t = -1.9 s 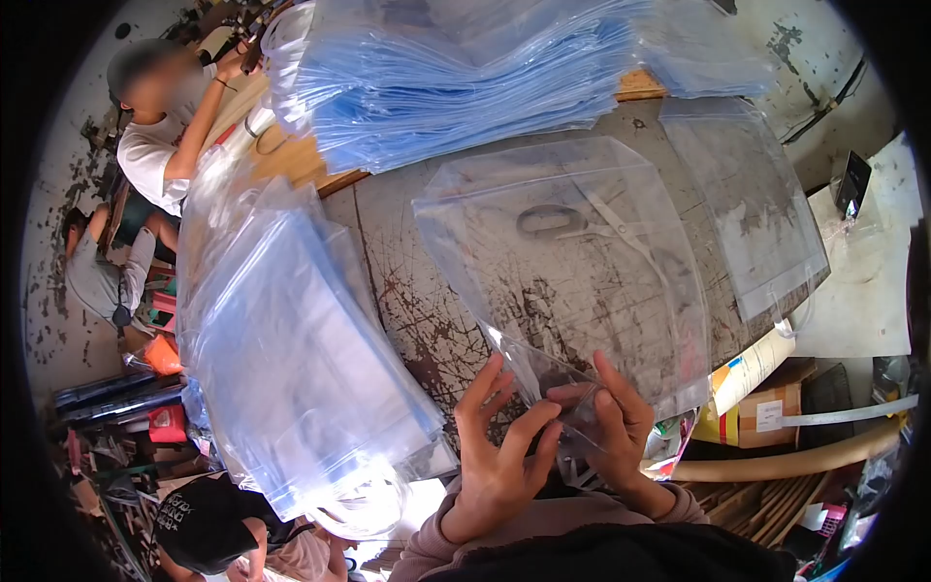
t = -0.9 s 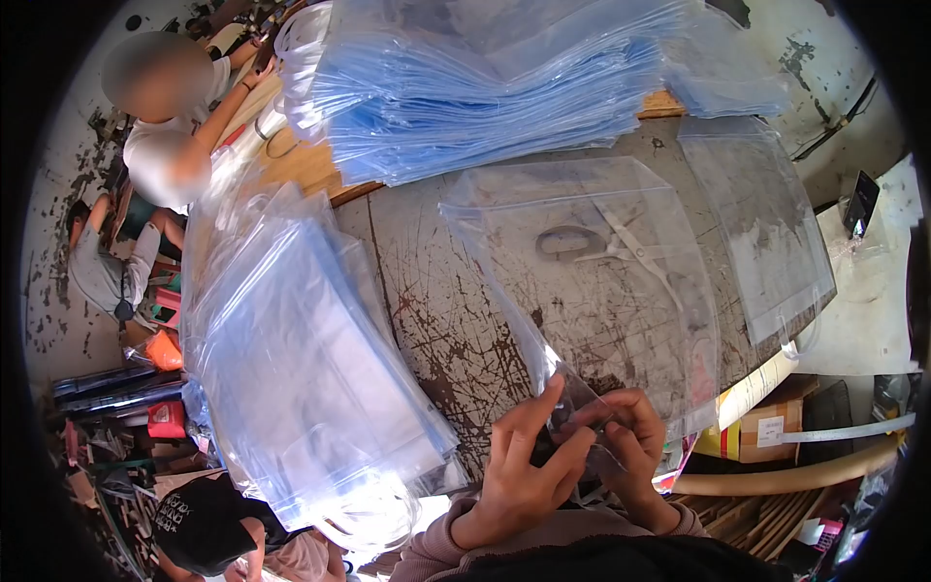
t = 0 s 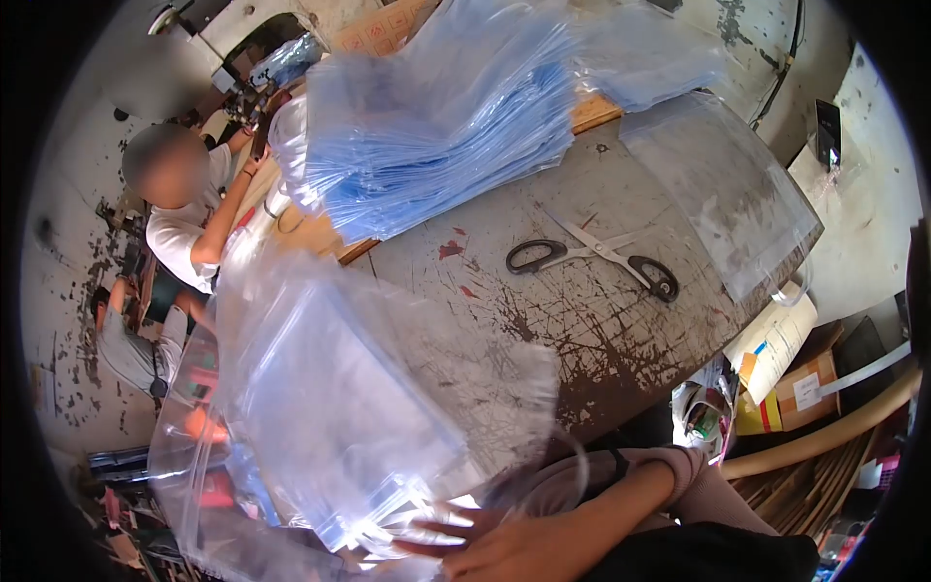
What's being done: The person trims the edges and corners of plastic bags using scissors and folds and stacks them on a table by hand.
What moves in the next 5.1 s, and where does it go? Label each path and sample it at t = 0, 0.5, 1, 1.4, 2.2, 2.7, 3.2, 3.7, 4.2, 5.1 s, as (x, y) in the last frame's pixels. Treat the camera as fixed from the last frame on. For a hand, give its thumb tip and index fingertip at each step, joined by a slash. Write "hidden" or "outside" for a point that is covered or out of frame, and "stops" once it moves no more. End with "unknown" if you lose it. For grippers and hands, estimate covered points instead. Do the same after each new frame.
black-handled scissors: (598, 250) (598, 250) (598, 250) (598, 250) (617, 253) (622, 254) (668, 335) (640, 434) (642, 426) (642, 422)
clear plastic bag with handles: (349, 422) (244, 535) (401, 339) (405, 349) (418, 360) (424, 360) (434, 358) (452, 350) stops
left hand: (481, 513)/(443, 494) (321, 549)/(271, 534) (568, 433)/(553, 366) (576, 435)/(541, 399) (587, 446)/(582, 409) (585, 426)/(584, 378) (585, 439)/(599, 420) (601, 433)/(618, 409) stops
right hand: outside/(429, 577) outside (558, 413)/(561, 388) (581, 417)/(588, 401) (570, 331)/(575, 306) (620, 304)/(650, 261) (695, 383)/(694, 325) (650, 479)/(633, 465) (649, 474)/(641, 454) (659, 468)/(644, 458)

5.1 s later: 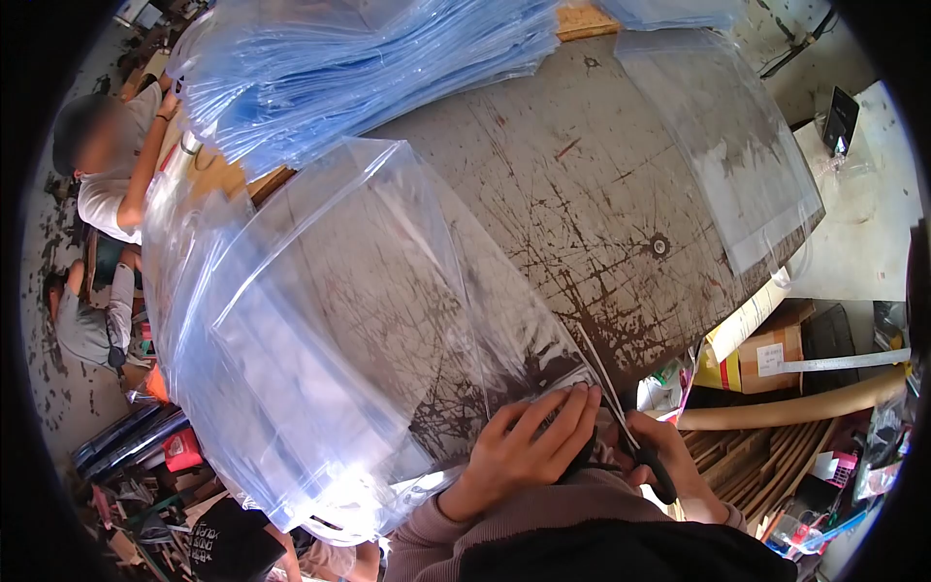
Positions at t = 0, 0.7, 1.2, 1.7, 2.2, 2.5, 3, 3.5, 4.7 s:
black-handled scissors: (617, 413) (614, 407) (616, 391) (630, 337) (627, 288) (620, 283) stops
clear plastic bag with handles: (386, 313) (384, 315) (390, 306) (376, 308) (369, 317) (398, 323) (613, 170) (721, 138) (720, 142)
small stack of bluish plastic bags: (672, 12) (672, 12) (672, 12) (672, 12) (672, 12) (672, 12) (672, 12) (672, 12) outside
left hand: (567, 416)/(590, 393) (564, 422)/(588, 398) (567, 427)/(594, 405) (558, 433)/(578, 410) (572, 427)/(613, 408) (608, 435)/(651, 432) (644, 505)/(686, 509) (472, 506)/(475, 510) (485, 442)/(488, 423)
right hand: (633, 479)/(613, 448) (625, 479)/(610, 441) (634, 455)/(610, 423) (638, 404)/(665, 338) (635, 347)/(662, 295) (635, 368)/(662, 328) (796, 302)/(812, 274) (818, 183)/(814, 174) outside/(655, 2)

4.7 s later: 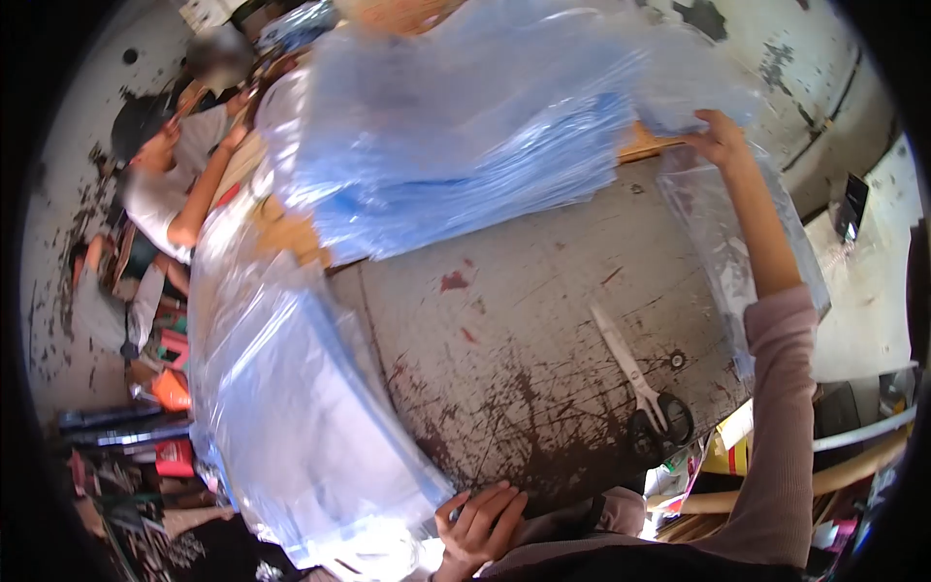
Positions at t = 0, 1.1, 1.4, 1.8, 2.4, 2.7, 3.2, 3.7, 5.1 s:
clear plastic bag with handles: (320, 415) (439, 402) (456, 405) (455, 392) (457, 387) (476, 390) (571, 370) stops
left hand: (515, 512)/(521, 497) (566, 550)/(545, 530) (572, 515)/(564, 498) (541, 509)/(542, 525) (572, 542)/(555, 544) (608, 555)/(625, 543) (494, 492)/(450, 467) (523, 493)/(540, 475) (541, 494)/(528, 470)
right hand: (695, 110)/(695, 118) (581, 510)/(561, 469) (594, 491)/(592, 441) (594, 482)/(594, 435) (592, 473)/(586, 424) (606, 465)/(594, 444) (707, 402)/(698, 414) (700, 399)/(696, 417) (699, 398)/(696, 420)

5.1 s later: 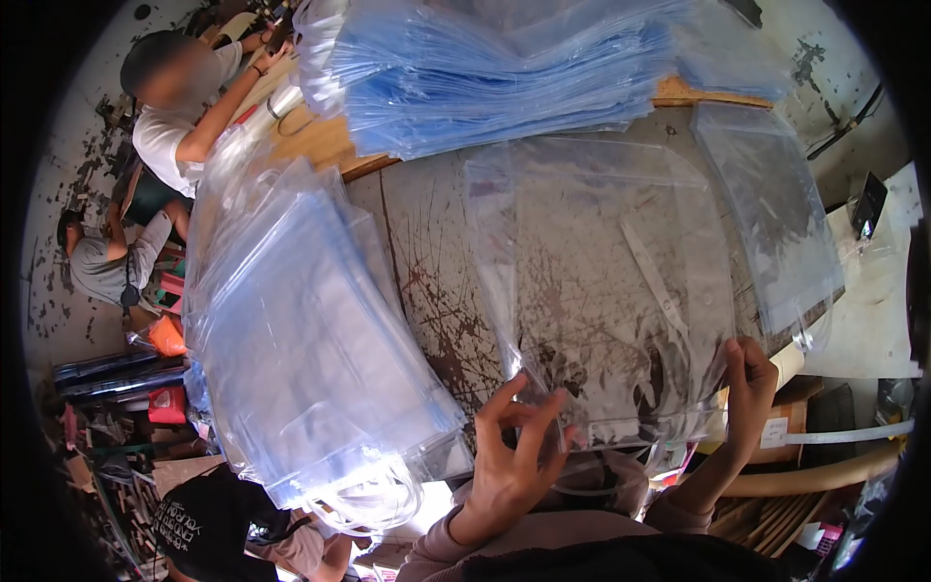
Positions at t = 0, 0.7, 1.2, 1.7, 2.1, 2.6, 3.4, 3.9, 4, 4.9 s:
clear plastic bag with handles: (611, 291) (641, 308) (639, 303) (800, 204) (768, 217) stops
clear plastic bag with handles: hidden hidden hidden hidden hidden hidden (308, 345) (305, 348) (303, 347) (499, 299)
left hand: (562, 432)/(554, 396) (555, 474)/(516, 396) (587, 476)/(547, 415) (525, 500)/(527, 484) (432, 442)/(418, 408) (450, 425)/(427, 381) (418, 451)/(412, 419) (369, 427)/(351, 418) (380, 438)/(339, 441) (647, 425)/(611, 413)
right hand: (731, 338)/(724, 365) (817, 389)/(779, 327) (730, 422)/(752, 357) (848, 300)/(854, 286) (835, 283)/(838, 269) (831, 282)/(835, 265) (856, 314)/(858, 310) (818, 346)/(812, 326) (816, 346)/(809, 327) (652, 417)/(639, 360)

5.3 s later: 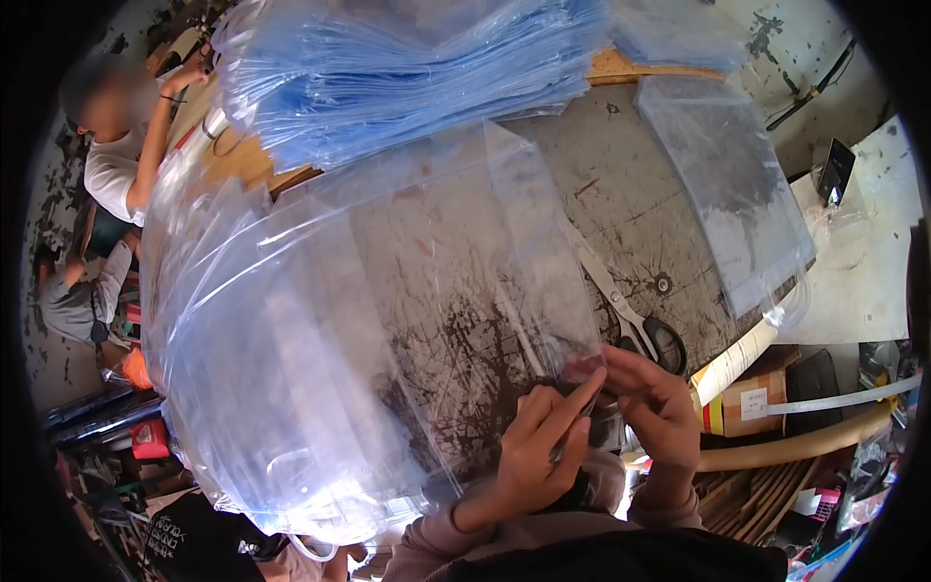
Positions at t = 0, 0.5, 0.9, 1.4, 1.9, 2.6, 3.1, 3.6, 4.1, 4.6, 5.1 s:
clear plastic bag with handles: (444, 313) (445, 300) (464, 296) (540, 302) (531, 304) (535, 305) (549, 287) (553, 291) (551, 304) (541, 308) (558, 328)
clear plastic bag with handles: (284, 364) (277, 354) (280, 365) (279, 362) (279, 366) (279, 367) (266, 351) stops
left hand: (587, 421)/(596, 374) (592, 426)/(602, 379) (620, 479)/(627, 437) (461, 442)/(392, 409) (448, 438)/(406, 400) (464, 448)/(392, 401) (497, 460)/(461, 425) (507, 456)/(490, 471) (496, 506)/(396, 406) (424, 491)/(374, 428) (496, 537)/(438, 494)
right hand: (619, 405)/(601, 344) (613, 385)/(598, 337) (614, 381)/(596, 348) (699, 327)/(727, 269) (511, 493)/(485, 449) (490, 478)/(480, 428) (569, 423)/(555, 425) (573, 441)/(561, 419) (524, 484)/(520, 447) (538, 555)/(542, 534) (683, 448)/(657, 368)

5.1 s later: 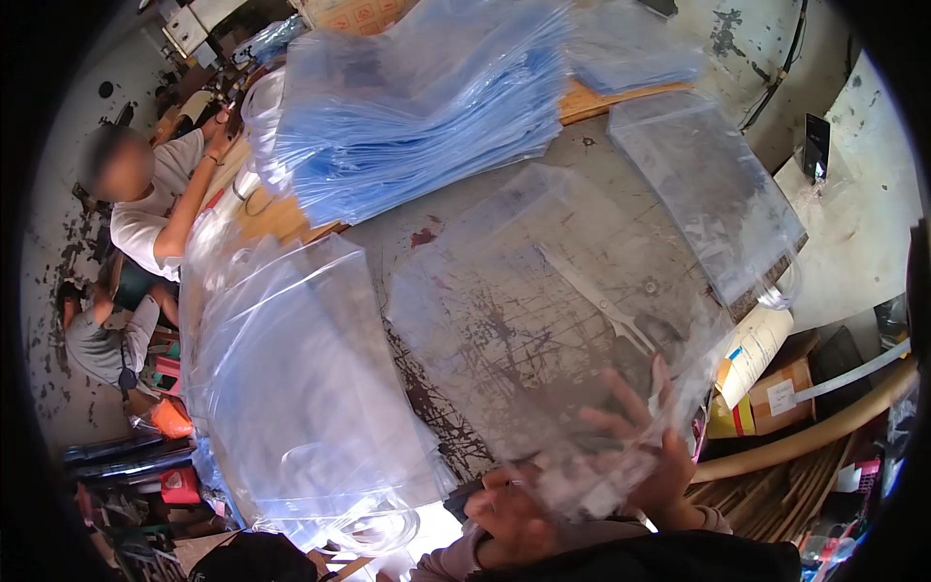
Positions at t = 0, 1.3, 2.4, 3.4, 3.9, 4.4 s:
clear plastic bag with handles: (553, 327) (579, 328) (646, 261) (708, 195) stops
left hand: (523, 524)/(467, 486) (626, 411)/(595, 343) (573, 456)/(559, 417) (568, 431)/(562, 404) unknown
right hand: (681, 418)/(655, 360) (681, 439)/(677, 382) (781, 342)/(794, 309) (782, 228)/(775, 220) (786, 250)/(779, 236) (791, 247)/(795, 281)

